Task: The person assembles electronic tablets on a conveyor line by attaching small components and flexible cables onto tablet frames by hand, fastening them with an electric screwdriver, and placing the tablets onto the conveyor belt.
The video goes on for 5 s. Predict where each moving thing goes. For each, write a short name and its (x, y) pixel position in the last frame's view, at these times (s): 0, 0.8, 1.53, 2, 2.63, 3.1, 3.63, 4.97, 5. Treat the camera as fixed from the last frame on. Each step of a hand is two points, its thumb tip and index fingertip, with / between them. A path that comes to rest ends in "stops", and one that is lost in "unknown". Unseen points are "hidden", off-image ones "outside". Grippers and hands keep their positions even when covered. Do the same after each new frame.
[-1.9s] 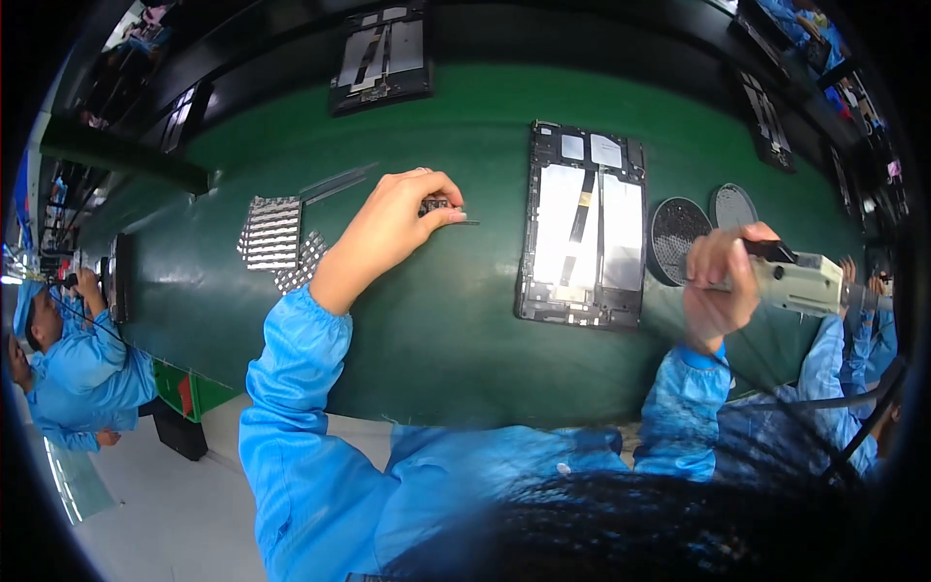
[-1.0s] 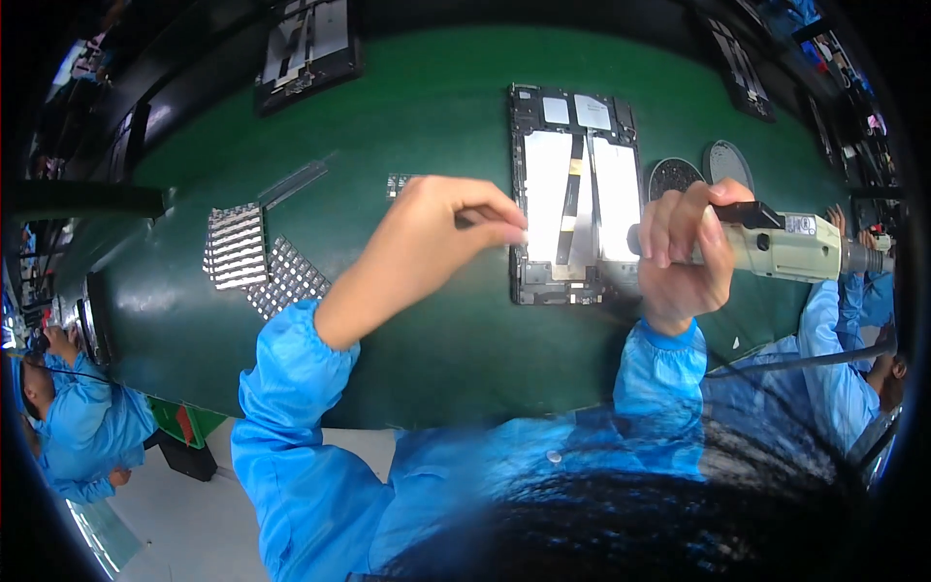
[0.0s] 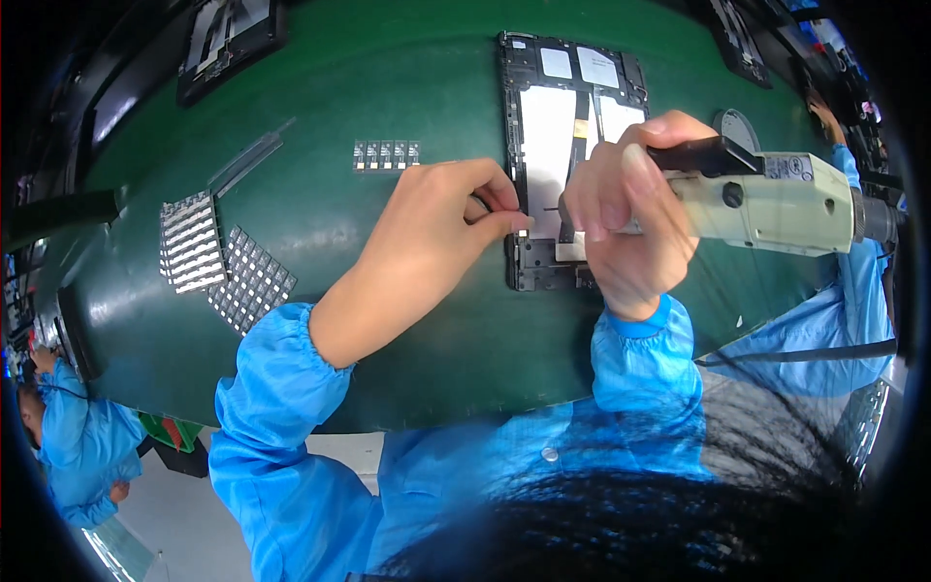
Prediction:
pale green electric screwdriver: (756, 202) (711, 188) (602, 182) (812, 251) (794, 232) (781, 219) (730, 247) (634, 240) (615, 248)
tiny circuit board: (525, 230) (529, 231) (510, 230) (499, 230) (500, 234) (493, 230) (505, 221) hidden hidden
left hand: (517, 221)/(500, 205) (511, 227)/(490, 200) (493, 209)/(484, 156) (490, 227)/(478, 139) (490, 231)/(476, 141) (486, 226)/(473, 140) (498, 216)/(481, 148) (478, 211)/(475, 144) (476, 211)/(469, 148)
right hand: (635, 155)/(645, 112) (559, 163)/(582, 132) (477, 191)/(506, 153) (759, 209)/(774, 190) (728, 185)/(744, 170) (704, 177)/(720, 173) (599, 215)/(638, 165) (471, 222)/(496, 206) (461, 227)/(480, 216)

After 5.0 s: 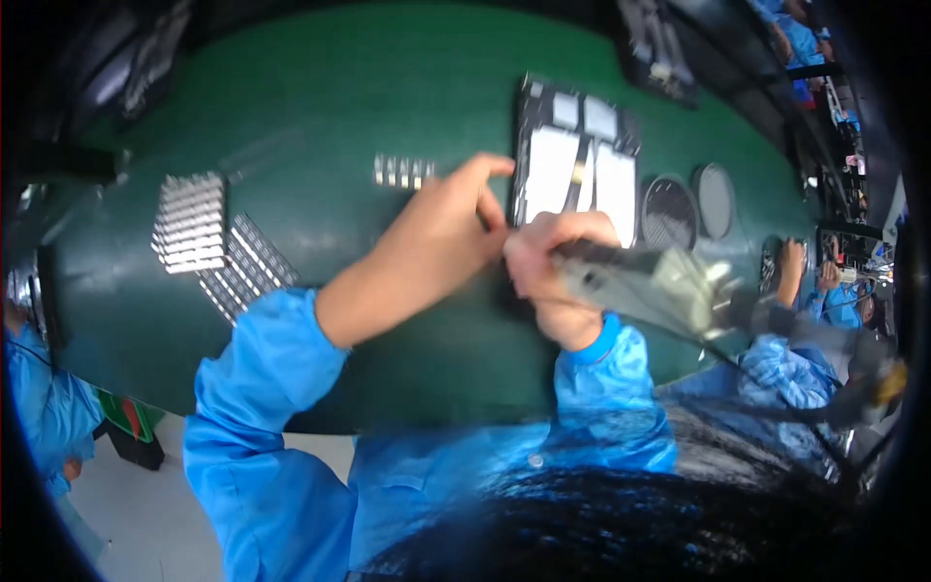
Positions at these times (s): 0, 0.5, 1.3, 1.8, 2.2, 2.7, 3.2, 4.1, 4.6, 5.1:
pale green electric screwdriver: (643, 282) (601, 239) (780, 265) (794, 280) (791, 276) (790, 274) (781, 276) (789, 287) (755, 238) (765, 239)
open tablet frame: (576, 180) (576, 180) outside outside stops
open tablet frame: (658, 51) (658, 51) (658, 51) (652, 45) (670, 60) (635, 184) (606, 195) stops
short strip of small circuit boards: (404, 173) (404, 173) (404, 173) (404, 173) (404, 173) (404, 173) (404, 173) (467, 188) (455, 175) (442, 162)
tiny circuit board: hidden hidden hidden hidden hidden hidden hidden hidden (509, 192) (575, 232)
left hand: (508, 236)/(509, 176) (474, 225)/(493, 174) (478, 46)/(493, 8) (620, 75)/(616, 37) (656, 67)/(601, 33) (583, 269)/(553, 189) (547, 298)/(550, 220) (485, 186)/(477, 173) (504, 179)/(494, 170) (562, 241)/(575, 228)
right hand: (504, 249)/(532, 241) (513, 246)/(549, 199) (751, 245)/(760, 210) (758, 251)/(767, 229) (749, 250)/(757, 230) (743, 251)/(749, 229) (736, 251)/(744, 221) (742, 257)/(748, 217) (679, 208)/(682, 170) (695, 210)/(691, 174)

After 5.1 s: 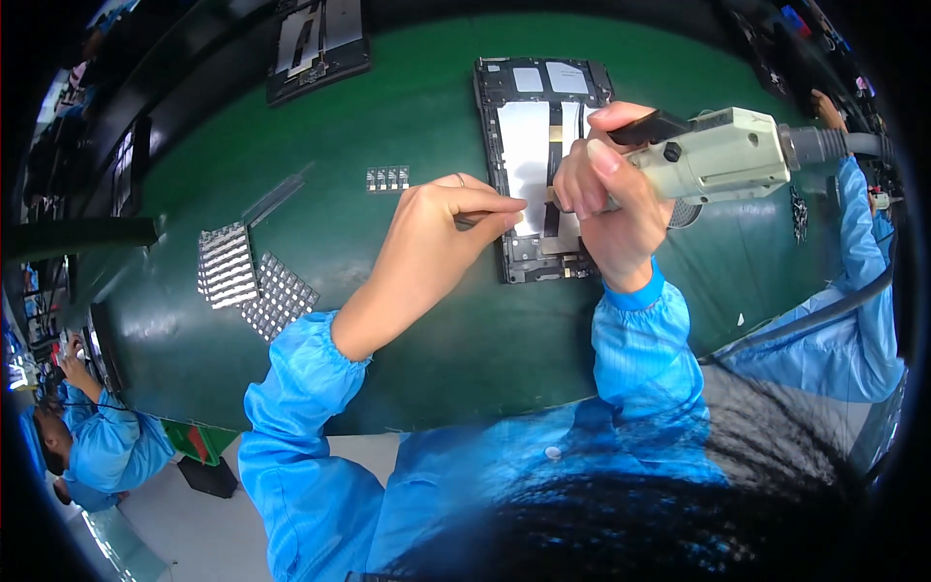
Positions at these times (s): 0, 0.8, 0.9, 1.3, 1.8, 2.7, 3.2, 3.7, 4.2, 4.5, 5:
pale green electric screwdriver: (706, 157) (670, 158) (668, 163) (659, 159) (644, 156) (787, 232) (771, 214) (762, 211) (662, 204) stops
tiny circuit board: (521, 210) (518, 236) (520, 239) (525, 239) (516, 241) (502, 245) (498, 243) (505, 243) (516, 226) stops
left hand: (509, 221)/(520, 206) (512, 234)/(494, 202) (509, 237)/(495, 201) (509, 240)/(498, 198) (513, 236)/(493, 201) (496, 240)/(482, 205) (493, 240)/(480, 207) (499, 241)/(482, 209) (503, 226)/(489, 210) stops
right hand: (601, 151)/(592, 115) (545, 157)/(542, 124) (546, 160)/(544, 125) (541, 163)/(536, 127) (497, 177)/(516, 148) (715, 191)/(732, 172) (696, 177)/(712, 162) (684, 175)/(704, 158) (540, 197)/(561, 154) (538, 203)/(558, 163) (536, 205)/(563, 175)

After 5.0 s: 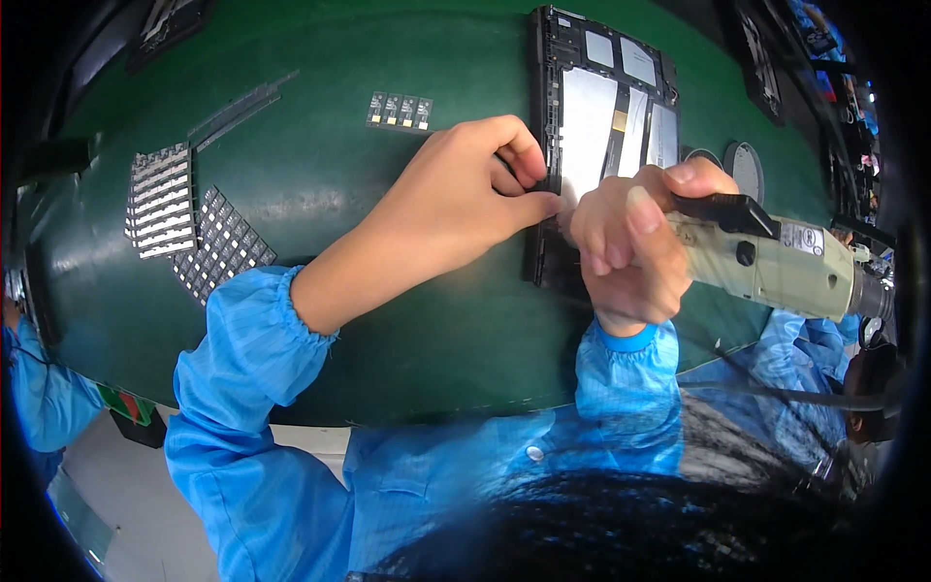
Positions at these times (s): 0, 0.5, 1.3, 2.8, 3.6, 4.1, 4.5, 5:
pale green electric screwdriver: (764, 260) (801, 292) (801, 314) (793, 303) (763, 269) (718, 251) (637, 228) (795, 261)
tiny circuit board: (560, 208) (574, 235) (583, 242) hidden hidden hidden hidden hidden
left hand: (550, 207)/(530, 181) (539, 238)/(565, 212) (552, 240)/(557, 232) (528, 230)/(539, 157) (552, 209)/(535, 179) (535, 204)/(531, 177) (412, 165)/(409, 132) (551, 282)/(596, 204)
right hand: (637, 205)/(656, 175) (695, 226)/(742, 191) (703, 253)/(734, 210) (692, 238)/(718, 203) (637, 212)/(657, 179) (551, 192)/(598, 173) (530, 217)/(573, 191) (747, 234)/(781, 199)

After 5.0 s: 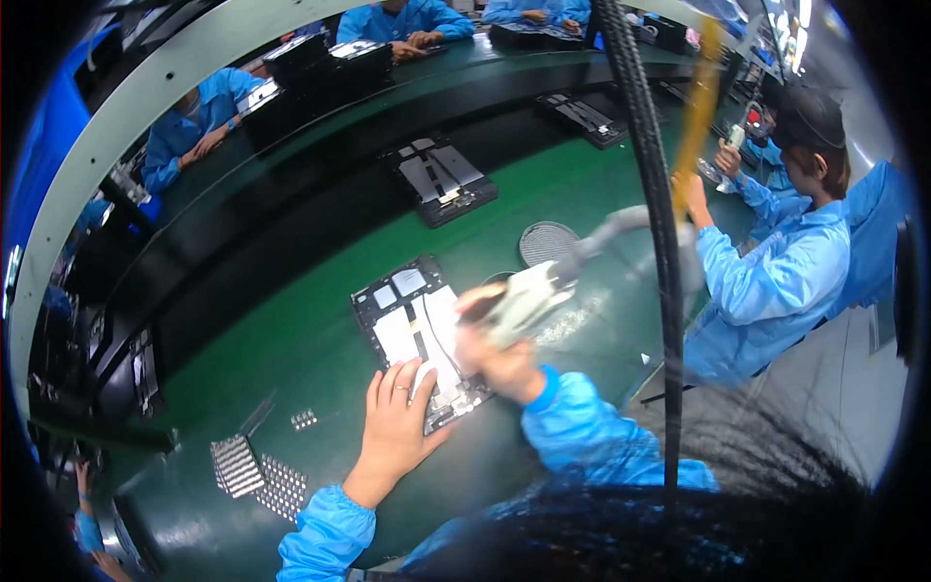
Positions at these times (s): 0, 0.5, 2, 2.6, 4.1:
pale green electric screwdriver: (524, 303) (575, 275) hidden hidden (641, 239)
open tablet frame: (419, 342) (337, 238) (246, 312) stops
open tablet frame: (441, 179) (441, 179) (421, 310) hidden (428, 344)
left hand: (451, 426)/(432, 375) (342, 298)/(326, 256) (422, 369)/(401, 349) (440, 409)/(455, 389) (660, 298)/(658, 288)
right hand: (456, 339)/(467, 298) (533, 289)/(538, 271) (622, 241)/(611, 230) (616, 245)/(580, 236) (566, 262)/(566, 247)

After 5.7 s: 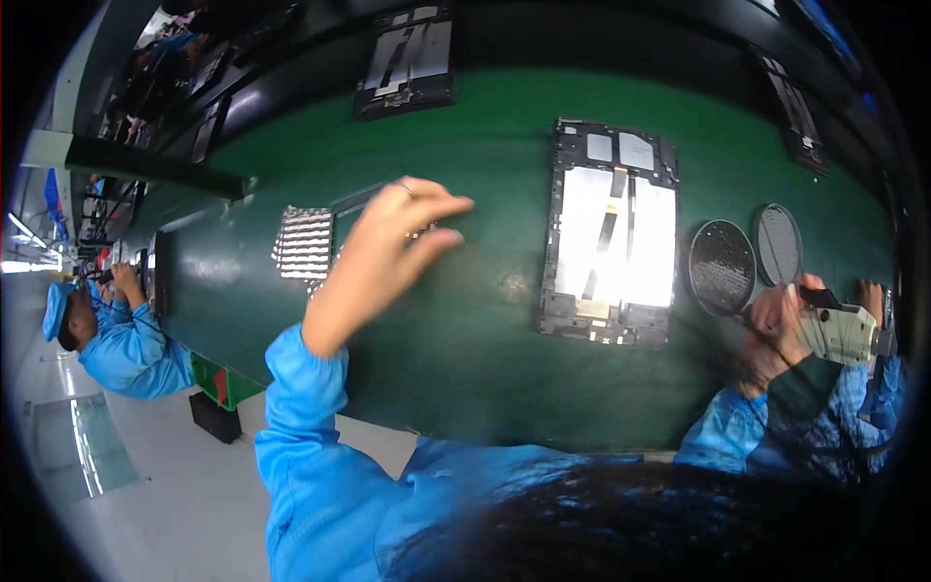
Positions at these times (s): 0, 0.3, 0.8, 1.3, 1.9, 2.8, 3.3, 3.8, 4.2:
pale green electric screwdriver: (835, 333) (836, 320) (830, 328) (827, 324) (823, 318) (814, 296) (834, 310) (680, 250) (681, 255)
short strip of small circuit boards: hidden (428, 223) (464, 219) (464, 204) stops
tiny circuit board: hidden hidden (495, 231) (551, 272) (534, 280) (534, 286) (556, 287) (564, 289) (566, 291)
left hand: (468, 270)/(480, 237) (446, 233)/(440, 205) (491, 229)/(477, 223) (543, 277)/(540, 262) (530, 276)/(520, 255) (524, 283)/(519, 259) (551, 288)/(542, 261) stops
right hand: (789, 288)/(801, 265) (789, 282)/(801, 259) (783, 287)/(794, 266) (779, 280)/(791, 258) (774, 274)/(790, 258) (755, 258)/(774, 245) (779, 255)/(805, 228) (590, 229)/(618, 185) (582, 231)/(613, 207)

